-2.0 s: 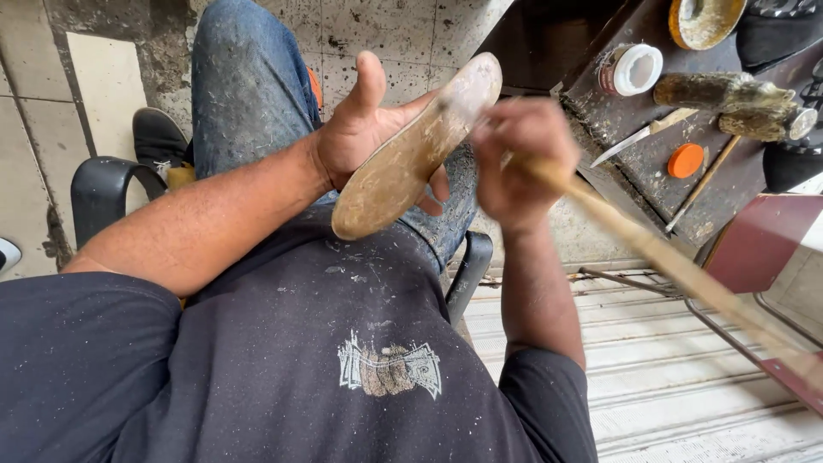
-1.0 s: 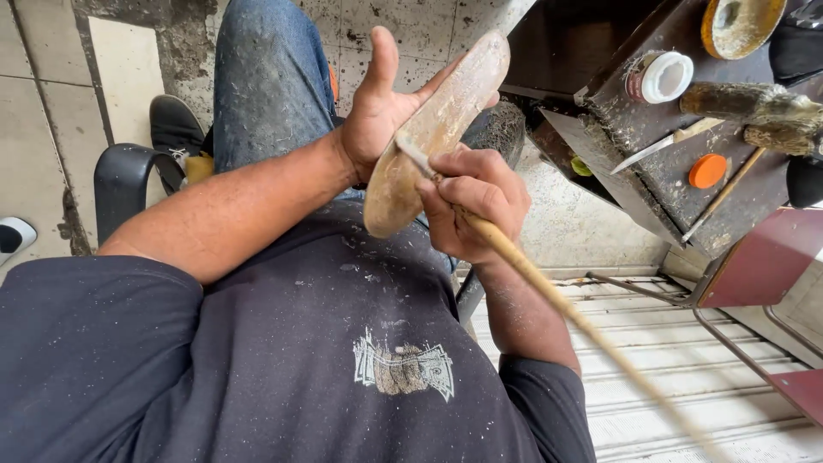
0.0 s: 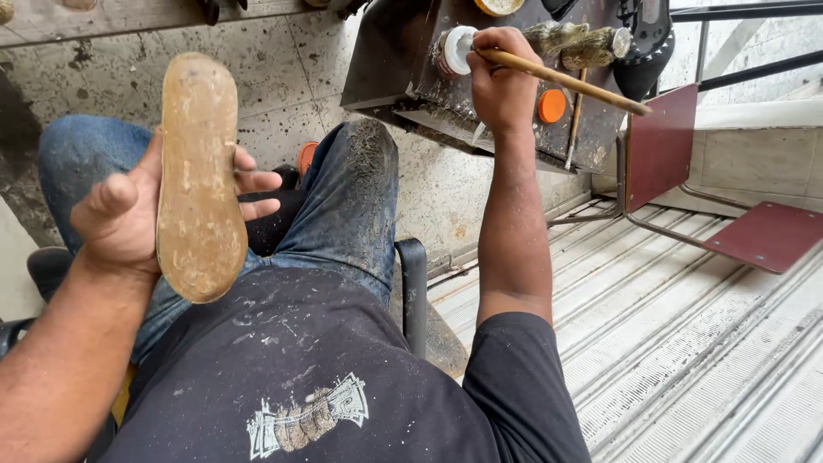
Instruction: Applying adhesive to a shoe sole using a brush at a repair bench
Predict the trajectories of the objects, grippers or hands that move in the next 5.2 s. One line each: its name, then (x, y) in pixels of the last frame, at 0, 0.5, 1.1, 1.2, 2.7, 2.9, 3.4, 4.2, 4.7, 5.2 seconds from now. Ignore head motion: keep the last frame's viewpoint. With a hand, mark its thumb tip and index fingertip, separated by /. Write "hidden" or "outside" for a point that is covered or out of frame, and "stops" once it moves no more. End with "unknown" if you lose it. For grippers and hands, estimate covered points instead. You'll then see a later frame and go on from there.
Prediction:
tan translucent shoe sole: (199, 177) (200, 179) (218, 193) (238, 196) (242, 208) (196, 190) (193, 188) (200, 188) (204, 188) (205, 202)
long wooden-handled brush: (556, 78) (555, 10) (559, 113) (526, 154) (586, 119) (641, 96) (566, 20) (591, 59) (556, 8) (624, 18)
left hand: (128, 188)/(224, 115) (187, 204)/(203, 105) (160, 194)/(254, 116) (180, 190)/(275, 106) (191, 220)/(288, 127) (87, 172)/(231, 108) (103, 163)/(211, 108) (133, 169)/(221, 108) (146, 173)/(228, 111) (154, 191)/(233, 119)
right hand: (472, 55)/(476, 47) (476, 34)/(489, 34) (485, 98)/(501, 93) (418, 147)/(437, 132) (467, 44)/(482, 54) (527, 42)/(538, 47) (475, 51)/(484, 42) (478, 48)/(490, 45) (481, 36)/(490, 35) (511, 23)/(524, 26)

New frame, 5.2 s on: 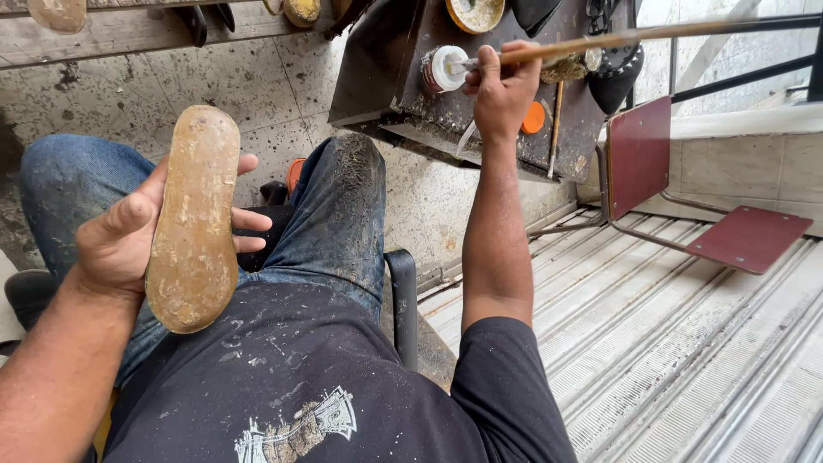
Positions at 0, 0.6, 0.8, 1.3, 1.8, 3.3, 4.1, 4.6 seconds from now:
tan translucent shoe sole: (195, 220) (207, 216) (239, 218) (243, 227) (240, 220) (247, 220) (251, 240) (248, 251)
long wooden-handled brush: (592, 42) (519, 103) (477, 130) (473, 181) (471, 137) (445, 249) (438, 220) (527, 170)
left hand: (145, 210)/(223, 141) (150, 199)/(236, 143) (174, 206)/(272, 134) (182, 215)/(275, 139) (176, 207)/(261, 133) (170, 146)/(263, 125) (176, 176)/(278, 149) (181, 201)/(280, 169)
right hand: (488, 48)/(500, 50) (474, 97)/(481, 103) (362, 135)/(391, 125) (341, 160)/(363, 160) (376, 124)/(404, 127) (299, 229)/(313, 238) (314, 170)/(327, 181) (398, 96)/(405, 113)

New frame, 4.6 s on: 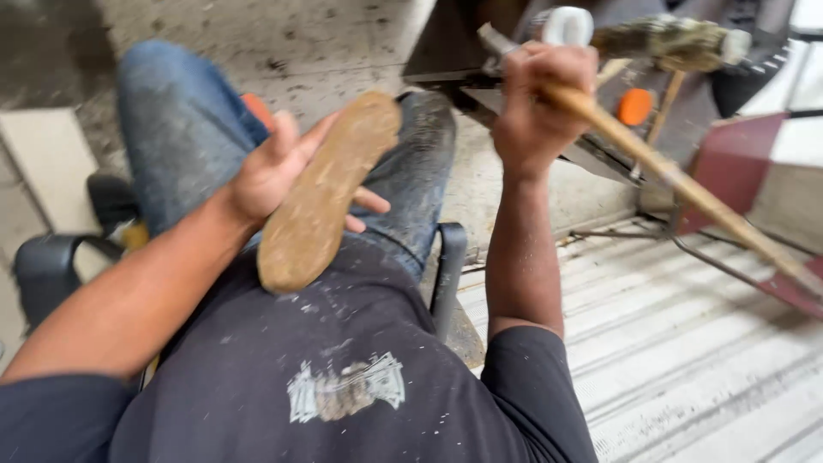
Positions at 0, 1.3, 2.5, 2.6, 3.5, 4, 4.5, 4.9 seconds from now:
tan translucent shoe sole: (327, 190) (304, 135) (314, 131) (322, 134) (387, 155) (399, 177) (399, 182) (395, 182)
long wooden-handled brush: (656, 162) (692, 26) (681, 87) (627, 84) (630, 175) (574, 209) (591, 212) (591, 213)
left hand: (278, 124)/(371, 111) (231, 113)/(324, 76) (245, 117)/(342, 64) (260, 121)/(356, 69) (343, 104)/(406, 121) (365, 135)/(416, 150) (365, 143)/(416, 152) (365, 145)/(416, 154)
right hand: (522, 50)/(528, 70) (586, 11)/(598, 17) (643, 42)/(634, 55) (600, 68)/(589, 76) (557, 154)/(570, 152) (459, 186)/(476, 189) (498, 155)/(513, 161) (485, 160)/(498, 168)

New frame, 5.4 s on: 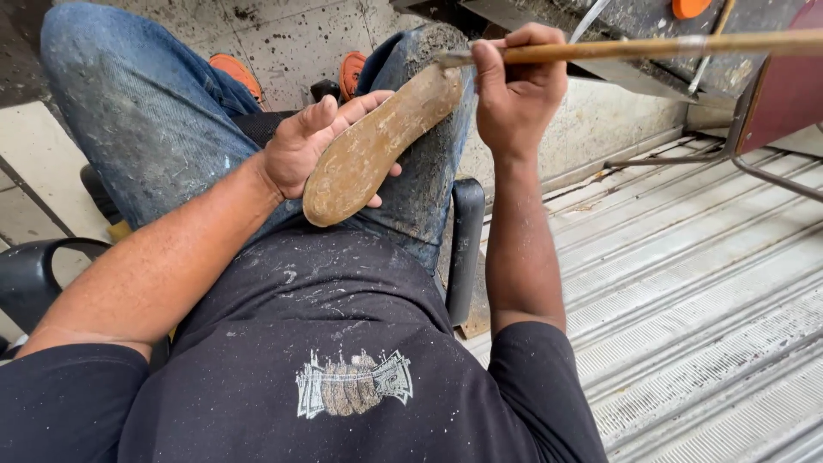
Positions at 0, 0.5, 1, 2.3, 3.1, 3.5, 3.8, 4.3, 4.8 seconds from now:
tan translucent shoe sole: (379, 144) (374, 142) (378, 141) (372, 148) (360, 148) (364, 146) (369, 148) (371, 151) (364, 149)
long wooden-handled brush: (637, 48) (647, 78) (630, 112) (636, 124) (553, 64) (582, 147) (567, 208) (627, 127) (540, 229)
left hand: (325, 104)/(398, 99) (321, 102)/(397, 99) (322, 99)/(399, 97) (309, 92)/(397, 106) (278, 73)/(405, 106) (284, 75)/(404, 109) (292, 74)/(405, 110) (293, 84)/(402, 115) (276, 74)/(406, 110)
right hand: (480, 39)/(506, 46) (492, 59)/(512, 61) (482, 106)/(497, 113) (502, 90)/(518, 100) (404, 103)/(422, 100) (435, 116)/(449, 123) (419, 171)/(429, 182) (513, 84)/(527, 95) (434, 136)/(443, 152)

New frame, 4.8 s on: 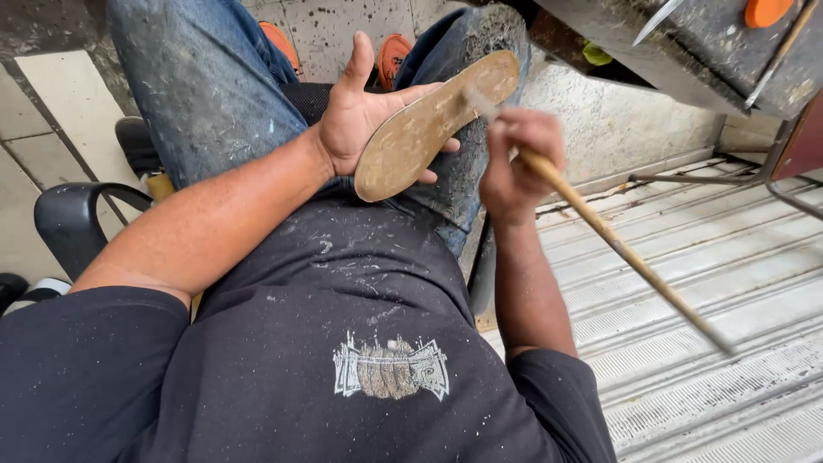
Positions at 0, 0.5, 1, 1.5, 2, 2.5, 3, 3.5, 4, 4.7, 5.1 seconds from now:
tan translucent shoe sole: (432, 125) (406, 139) (345, 62) outside outside outside stops
long wooden-handled brush: (598, 225) (488, 151) (358, 109) (618, 88) (697, 193) (659, 227) (797, 103) outside outside outside outside
left hand: (354, 39)/(468, 92) (364, 36)/(435, 112) (149, 22)/(346, 51) outside outside outside outside outside outside outside outside
right hand: (498, 120)/(507, 137) (466, 164)/(472, 180) (398, 141)/(422, 90) (498, 117)/(473, 132) (594, 113)/(556, 122) (582, 124)/(591, 129) outside outside outside outside outside

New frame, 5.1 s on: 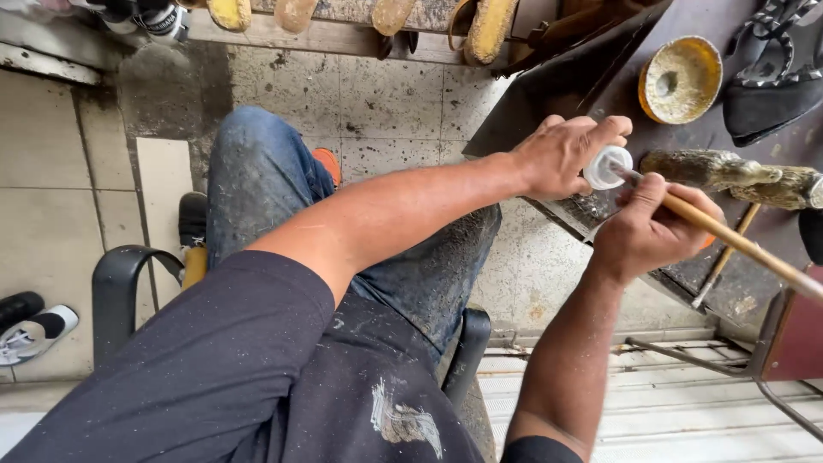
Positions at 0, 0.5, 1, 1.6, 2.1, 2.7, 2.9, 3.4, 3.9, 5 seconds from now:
long wooden-handled brush: (720, 231) (673, 256) (675, 263) (701, 297) (637, 315) (620, 421) (629, 360) (611, 375) (577, 326) (611, 279)
brown smooth shoe sole: (294, 14) (294, 14) (282, 3) (329, 80) (354, 256) (333, 279) (326, 273) (331, 261) (327, 265) (295, 261)
left hand: (603, 188)/(627, 131) (476, 161)/(485, 94) outside (344, 109)/(337, 60) (332, 215)/(416, 174) (311, 281)/(431, 184) (295, 271)/(424, 182) (297, 246)/(421, 166) (290, 242)/(427, 188) (228, 223)/(404, 174)
right hand: (658, 179)/(673, 192) (667, 224)/(657, 227) (694, 238)/(681, 227) (688, 253)/(674, 255) (536, 252)/(574, 262) (461, 270)/(493, 286) (467, 255)/(509, 270) (453, 252)/(489, 268) (427, 247)/(467, 258) (476, 230)/(514, 239)

